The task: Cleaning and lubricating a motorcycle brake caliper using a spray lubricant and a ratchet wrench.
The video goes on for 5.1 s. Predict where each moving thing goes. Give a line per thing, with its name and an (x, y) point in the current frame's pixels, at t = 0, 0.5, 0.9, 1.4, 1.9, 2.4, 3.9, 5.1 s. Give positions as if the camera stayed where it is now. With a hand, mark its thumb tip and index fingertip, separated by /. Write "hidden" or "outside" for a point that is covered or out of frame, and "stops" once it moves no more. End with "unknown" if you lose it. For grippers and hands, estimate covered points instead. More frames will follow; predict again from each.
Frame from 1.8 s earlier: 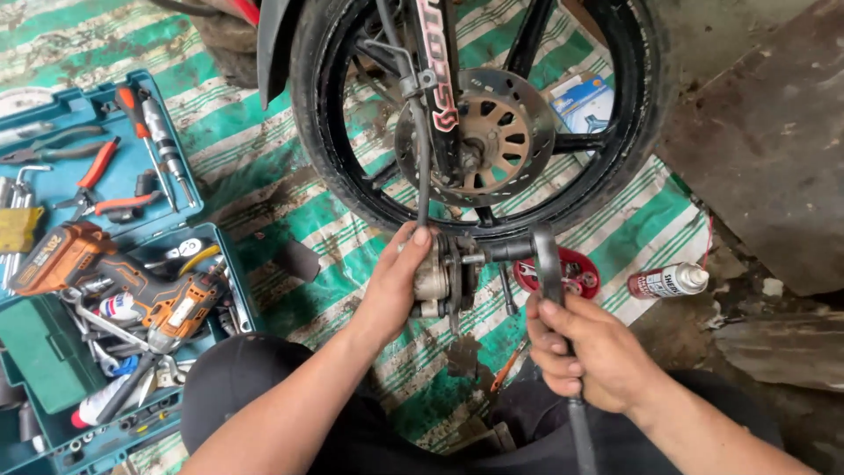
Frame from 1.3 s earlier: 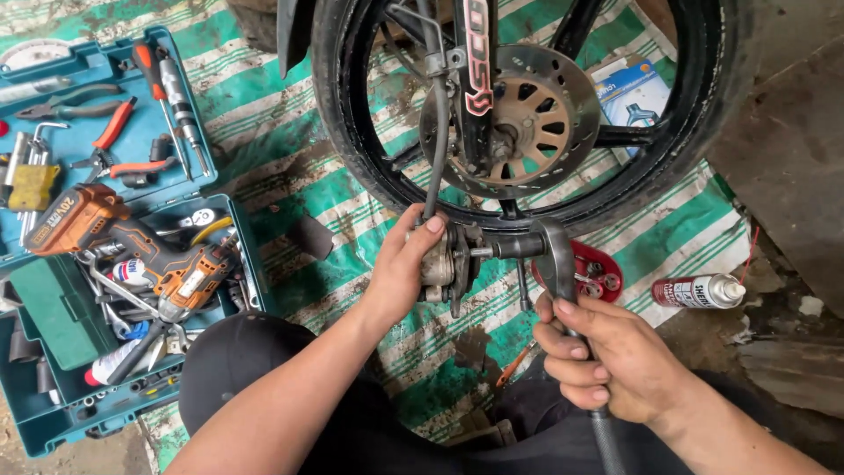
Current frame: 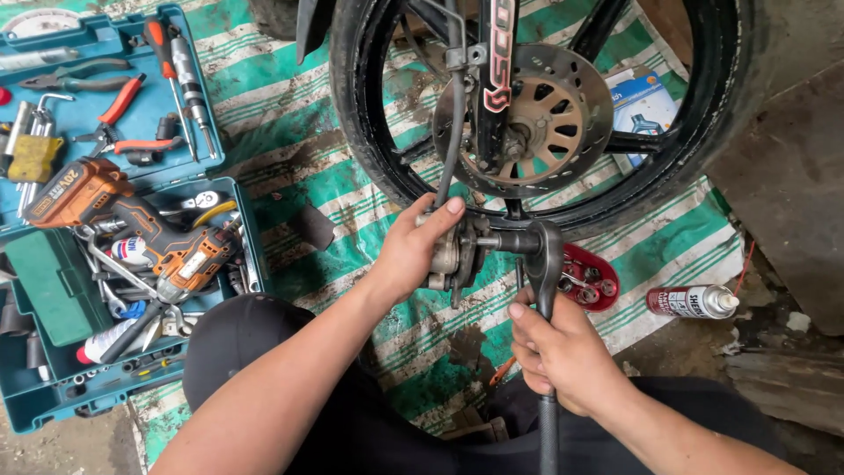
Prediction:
metal brake caliper: (455, 252) (461, 249) (449, 242) (455, 237) (458, 251) (446, 241) (429, 245) (433, 259)
ratchet wrench with socket: (545, 310) (546, 223) (536, 300) (536, 265) (545, 223) (533, 291) (515, 295) (522, 253)
silver bolt: (488, 241) (481, 206) (481, 228) (487, 206) (479, 208) (479, 222) (462, 223) (457, 228)
left hand: (455, 205)/(456, 206) (453, 179)/(465, 210) (467, 195)/(452, 205) (462, 184)/(456, 200) (451, 178)/(464, 210) (471, 188)/(451, 193) (435, 182)/(444, 203) (438, 192)/(446, 216)
right hand: (514, 312)/(513, 310) (516, 239)/(525, 237) (509, 290)/(507, 291) (513, 273)/(511, 268) (513, 245)/(528, 234) (512, 290)/(512, 293) (535, 235)/(501, 262) (490, 282)/(524, 225)

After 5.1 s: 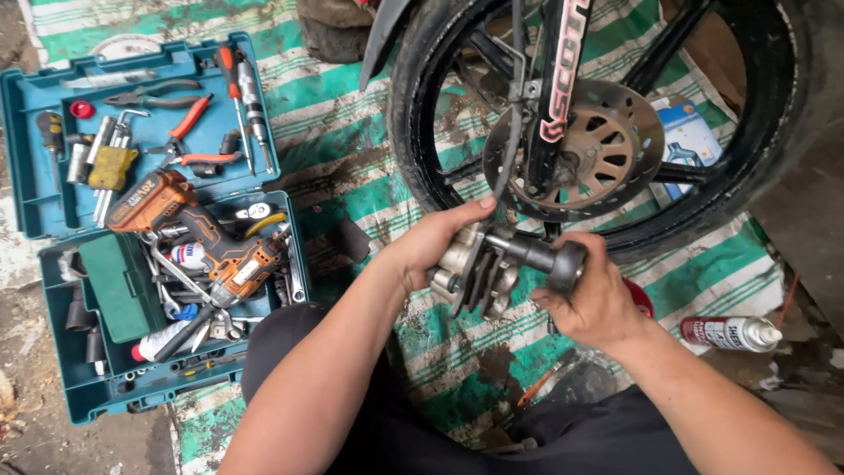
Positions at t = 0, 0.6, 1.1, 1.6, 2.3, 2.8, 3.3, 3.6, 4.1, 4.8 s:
metal brake caliper: (475, 269) (477, 264) (473, 255) (465, 249) (473, 261) (475, 249) (476, 248) (484, 248) (471, 248) (472, 252)
ratchet wrench with socket: (563, 269) (565, 266) (552, 308) (547, 320) (566, 269) (562, 296) (552, 310) (568, 264) (548, 312) (561, 287)
left hand: (486, 206)/(488, 229) (492, 196)/(497, 228) (490, 202)/(488, 220) (485, 197)/(480, 217) (492, 195)/(491, 229) (484, 195)/(484, 213) (488, 192)/(485, 204) (490, 190)/(486, 206) (476, 186)/(481, 208) (490, 190)/(489, 216)
right hand: (530, 296)/(564, 242) (533, 282)/(575, 231) (548, 269)/(535, 291) (560, 261)/(535, 289) (542, 302)/(565, 241) (564, 256)/(548, 265) (569, 248)/(538, 264) (544, 259)/(553, 253) (590, 264)/(533, 273) (573, 256)/(554, 253)

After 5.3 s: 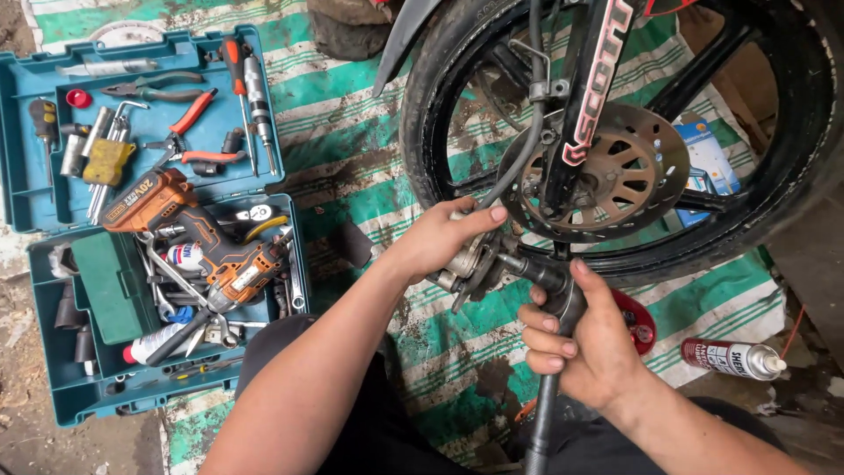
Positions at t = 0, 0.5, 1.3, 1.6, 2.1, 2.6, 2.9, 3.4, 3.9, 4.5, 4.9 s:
metal brake caliper: (475, 264) (478, 273) (476, 281) (477, 265) (471, 280) (463, 274) (466, 283) (469, 267) (470, 273) (475, 280) (476, 285)
ratchet wrench with socket: (561, 336) (569, 310) (587, 306) (561, 339) (572, 313) (556, 312) (570, 324) (553, 344) (557, 336) (579, 298) (584, 316)
left hand: (511, 214)/(490, 218) (505, 208)/(495, 240) (499, 215)/(492, 244) (500, 217)/(487, 222) (494, 215)/(489, 241) (490, 217)/(485, 235) (493, 217)/(487, 240) (495, 228)/(484, 231) (509, 240)/(490, 236) (507, 212)/(490, 235) (508, 221)/(495, 243)
right hand: (581, 261)/(546, 293) (581, 276)/(565, 268) (542, 323)/(565, 282) (582, 268)/(559, 286) (533, 319)/(561, 281) (539, 309)/(539, 294) (534, 321)/(556, 290) (575, 273)/(546, 298) (570, 284)/(550, 300) (546, 296)/(567, 272) (543, 313)/(571, 286)

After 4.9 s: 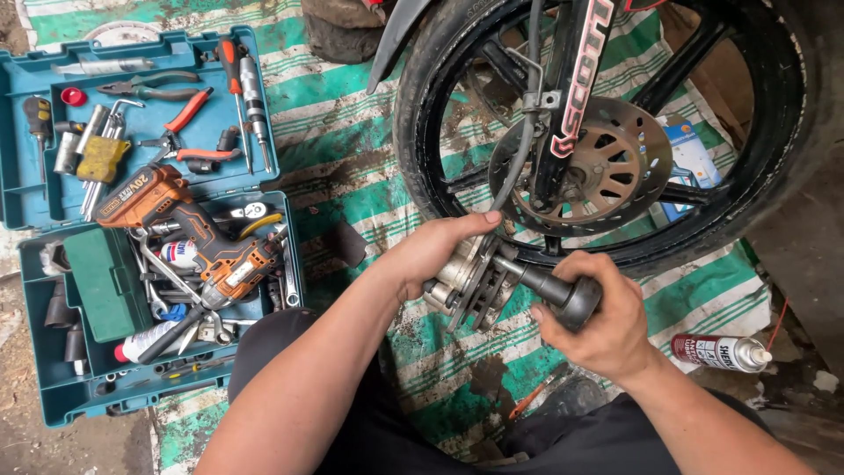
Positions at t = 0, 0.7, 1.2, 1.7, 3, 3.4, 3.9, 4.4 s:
metal brake caliper: (471, 278) (477, 265) (478, 273) (476, 268) (497, 285) (496, 290) stops
ratchet wrench with socket: (575, 302) (569, 331) (595, 300) (573, 338) (644, 434) (671, 438) stops
silver bolt: (509, 267) (519, 262) (515, 280) (515, 267) (541, 278) (538, 285) stops
left hand: (502, 214)/(490, 238) (515, 264)/(482, 218) (513, 276)/(494, 227) (504, 281)/(492, 218) (500, 224)/(494, 241) (494, 220)/(503, 245) (513, 228)/(510, 245) (510, 226)/(508, 248)
right hand: (536, 305)/(564, 278) (567, 270)/(553, 279) (543, 311)/(553, 287) (579, 271)/(547, 287) (601, 447)/(629, 379) (620, 446)/(632, 378) (560, 282)/(548, 310) (561, 306)/(556, 286)

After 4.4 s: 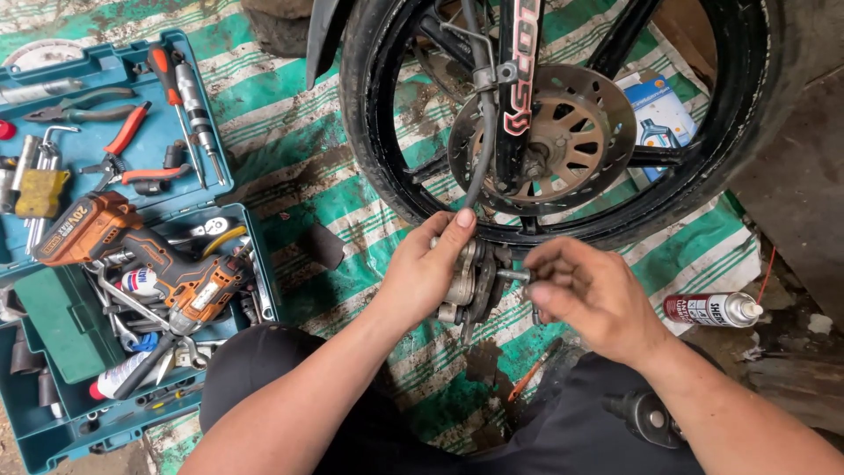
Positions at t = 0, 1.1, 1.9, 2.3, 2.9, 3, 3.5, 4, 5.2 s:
silver bolt: (514, 276) (515, 276) (519, 275) (516, 277) (523, 273) (525, 274) (550, 270) (538, 267) (555, 252)
left hand: (471, 215)/(476, 235) (471, 207)/(482, 230) (473, 210)/(483, 233) (472, 207)/(486, 232) (470, 205)/(483, 231) (468, 205)/(482, 231) (498, 255)/(473, 241) (515, 270)/(480, 246) (502, 281)/(481, 254)
right hand: (535, 291)/(528, 270) (540, 295)/(529, 260) (533, 287)/(531, 271) (525, 303)/(543, 254) (532, 287)/(545, 279) (536, 290)/(550, 275) (574, 281)/(571, 266) (566, 261)/(554, 269) (567, 268)/(572, 248)

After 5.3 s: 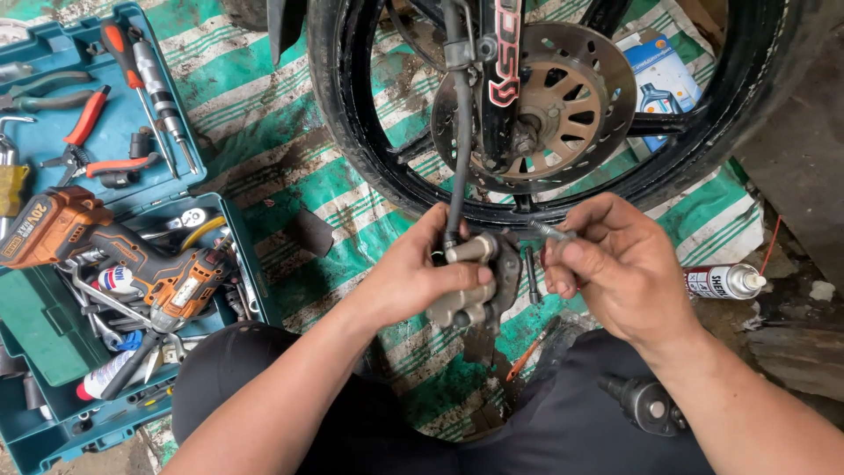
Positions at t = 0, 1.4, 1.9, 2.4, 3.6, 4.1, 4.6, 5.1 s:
metal brake caliper: (470, 280) (483, 253) (501, 280) (502, 277) (472, 230) (461, 257) (437, 266) (430, 273)
silver bolt: (551, 232) (551, 252) (580, 257) (688, 225) hidden hidden hidden hidden
red and white spray lubricant can: (719, 281) (719, 281) (719, 281) hidden (700, 278) (723, 295) (787, 345) (756, 343)
left hand: (488, 283)/(474, 239) (512, 315)/(471, 197) (491, 330)/(488, 231) (479, 312)/(510, 252) (471, 251)/(479, 219) (445, 270)/(473, 223) (404, 284)/(433, 224) (405, 304)/(449, 204)
right hand: (568, 246)/(572, 226) (558, 280)/(566, 258) (601, 291)/(606, 262) (717, 278)/(731, 228) (704, 267)/(750, 273) unknown

